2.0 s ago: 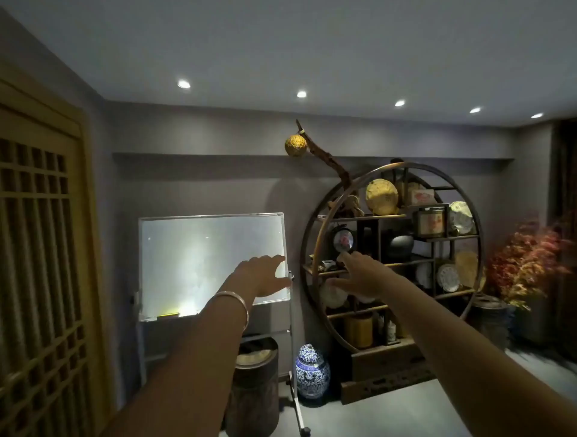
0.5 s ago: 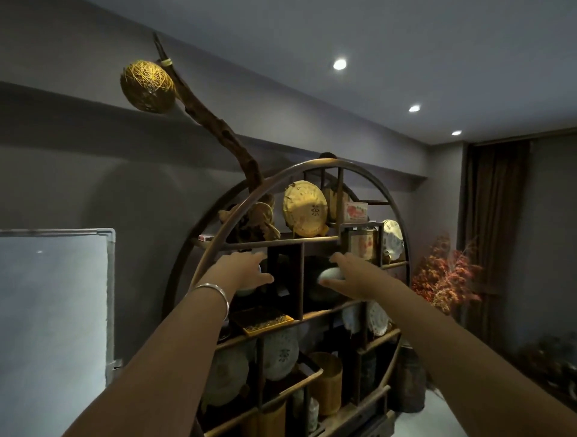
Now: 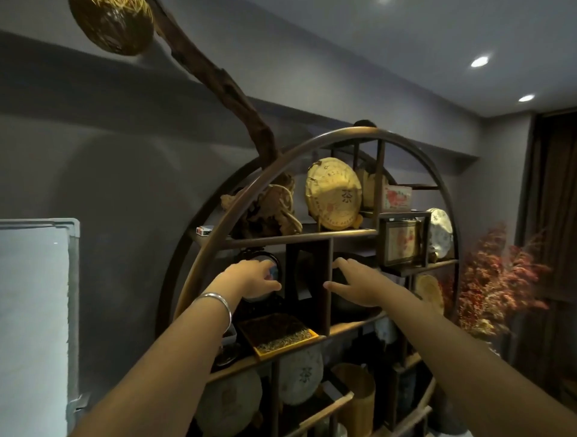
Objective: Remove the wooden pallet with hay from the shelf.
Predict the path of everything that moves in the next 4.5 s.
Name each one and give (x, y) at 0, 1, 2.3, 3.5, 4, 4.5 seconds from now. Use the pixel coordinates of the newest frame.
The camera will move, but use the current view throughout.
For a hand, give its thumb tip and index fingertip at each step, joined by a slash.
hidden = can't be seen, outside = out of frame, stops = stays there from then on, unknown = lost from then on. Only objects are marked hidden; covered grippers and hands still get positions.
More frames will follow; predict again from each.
square bamboo tray: (278, 334) (278, 334) (284, 344) (293, 350) (345, 359) outside
pile of dried hay-like tea leaves: (278, 333) (278, 333) (284, 342) (294, 348) (345, 357) outside
left hand: (280, 284)/(274, 265) (259, 347)/(255, 346) (259, 356)/(257, 358) (266, 355)/(268, 352) (306, 356)/(307, 350) (453, 414)/(456, 408)
right hand: (324, 282)/(331, 264) (320, 325)/(320, 325) (320, 333)/(316, 339) (327, 337)/(326, 351) (390, 365)/(384, 376) outside

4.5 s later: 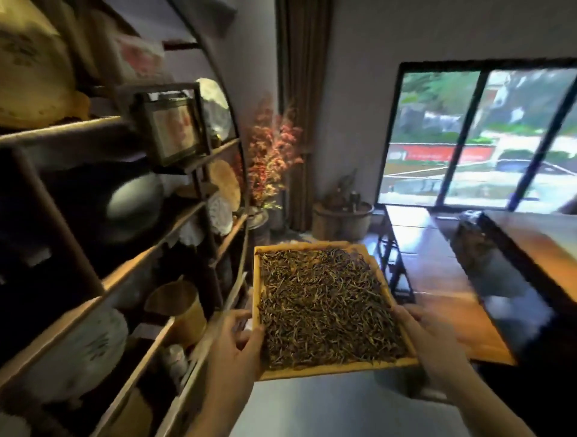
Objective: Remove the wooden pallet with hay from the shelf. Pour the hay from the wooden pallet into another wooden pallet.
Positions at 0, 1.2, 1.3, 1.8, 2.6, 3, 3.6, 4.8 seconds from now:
square bamboo tray: (327, 308) outside outside outside outside outside outside outside
pile of dried hay-like tea leaves: (326, 308) outside outside outside outside outside outside outside
left hand: (261, 326)/(262, 320) outside outside outside outside outside outside outside
right hand: (392, 308)/(383, 326) outside outside unknown

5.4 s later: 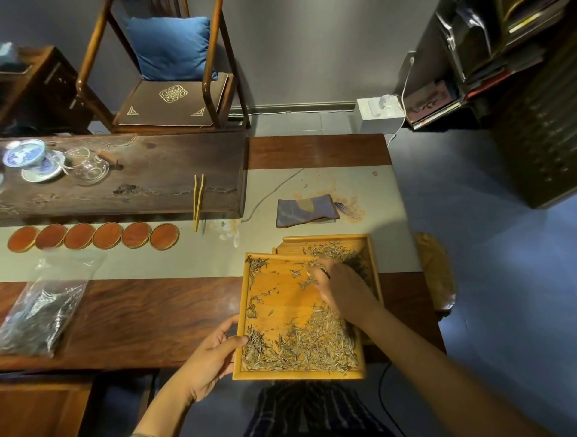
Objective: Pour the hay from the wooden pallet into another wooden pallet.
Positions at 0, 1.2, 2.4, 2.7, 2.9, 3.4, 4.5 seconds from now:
square bamboo tray: (298, 314) (300, 321) (303, 314) (300, 319) (297, 319) (292, 319) (293, 333)
pile of dried hay-like tea leaves: (320, 320) (324, 289) (338, 275) (338, 273) (341, 269) (335, 267) (343, 259)
left hand: (249, 343)/(255, 321) (249, 345)/(257, 323) (253, 337)/(259, 316) (250, 343)/(257, 320) (245, 344)/(252, 321) (241, 344)/(249, 322) (238, 349)/(248, 327)
right hand: (319, 290)/(315, 271) (333, 286)/(332, 264) (267, 351)/(264, 336) (293, 303)/(290, 293) (307, 286)/(307, 277) (336, 264)/(335, 260) (342, 274)/(340, 270)

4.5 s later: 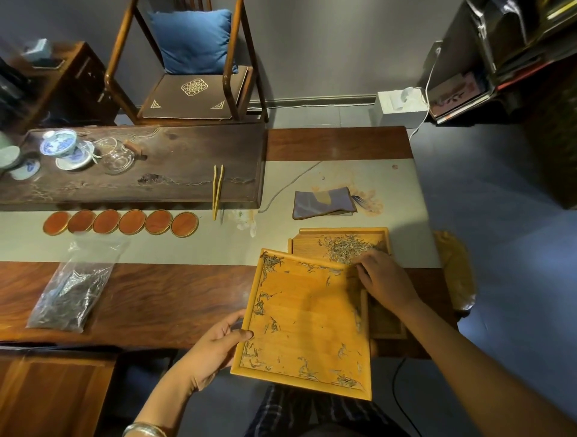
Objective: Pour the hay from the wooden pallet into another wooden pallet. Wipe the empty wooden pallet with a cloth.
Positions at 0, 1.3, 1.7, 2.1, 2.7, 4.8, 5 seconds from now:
square bamboo tray: (307, 323) (296, 313) (304, 307) (307, 300) (305, 297) (315, 299) (312, 296)
folded grey cloth: (324, 203) (324, 203) (324, 203) (313, 204) (319, 188) (335, 258) (304, 259)
left hand: (253, 334)/(263, 314) (241, 331)/(250, 311) (251, 328)/(261, 307) (252, 320)/(260, 300) (259, 317)/(258, 298) (263, 325)/(267, 304) (265, 320)/(269, 299)
right hand: (358, 267)/(356, 263) (362, 251)/(363, 253) (338, 208)/(338, 201) (316, 216)/(309, 194) (324, 196)/(322, 187) (339, 262)/(336, 247) (304, 266)/(298, 249)

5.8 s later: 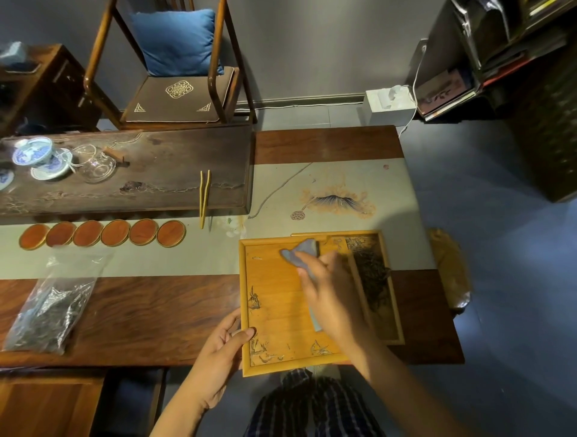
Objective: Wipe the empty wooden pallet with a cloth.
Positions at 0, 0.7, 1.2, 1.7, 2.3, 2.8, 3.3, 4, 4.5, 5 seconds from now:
square bamboo tray: (304, 302) (295, 295) (297, 291) (310, 301) (305, 297) (302, 301) (296, 292) (293, 284) stops
folded grey cloth: (304, 265) (309, 278) (252, 307) (263, 263) (256, 290) (310, 282) (280, 358) (301, 325) (266, 329) (303, 316)
left hand: (254, 332)/(259, 308) (248, 329)/(252, 304) (252, 320)/(252, 299) (262, 328)/(263, 303) (254, 328)/(259, 305) (251, 331)/(256, 309) (246, 320)/(253, 303) (248, 314)/(255, 297) stops
right hand: (300, 269)/(297, 250) (305, 276)/(302, 258) (248, 309)/(246, 290) (264, 260)/(264, 243) (256, 285)/(252, 269) (306, 259)/(300, 253) (267, 322)/(262, 328) (290, 296)/(287, 293) (260, 297)/(260, 296) (291, 288)/(289, 291)

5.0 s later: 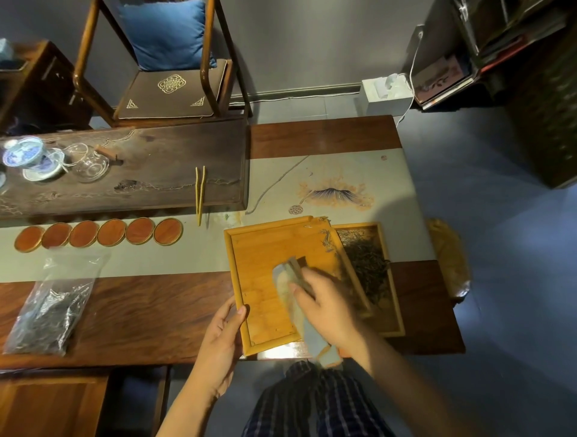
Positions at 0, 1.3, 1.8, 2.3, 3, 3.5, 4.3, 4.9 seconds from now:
square bamboo tray: (294, 281) (282, 285) (287, 291) (278, 287) (282, 293) (280, 292) (283, 303) (275, 292)
folded grey cloth: (303, 312) (370, 335) (357, 288) (360, 341) (347, 291) (348, 320) (300, 296) (353, 325)
left hand: (246, 310)/(253, 293) (226, 303)/(237, 289) (229, 306)/(242, 294) (221, 304)/(236, 293) (219, 308)/(234, 297) (218, 303)/(234, 291) (224, 312)/(238, 300) (213, 306)/(228, 293)
right hand: (291, 284)/(288, 287) (354, 314)/(343, 305) (343, 268)/(338, 265) (341, 324)/(335, 319) (332, 270)/(327, 269) (331, 301)/(333, 300) (295, 272)/(298, 274) (339, 299)/(335, 299)

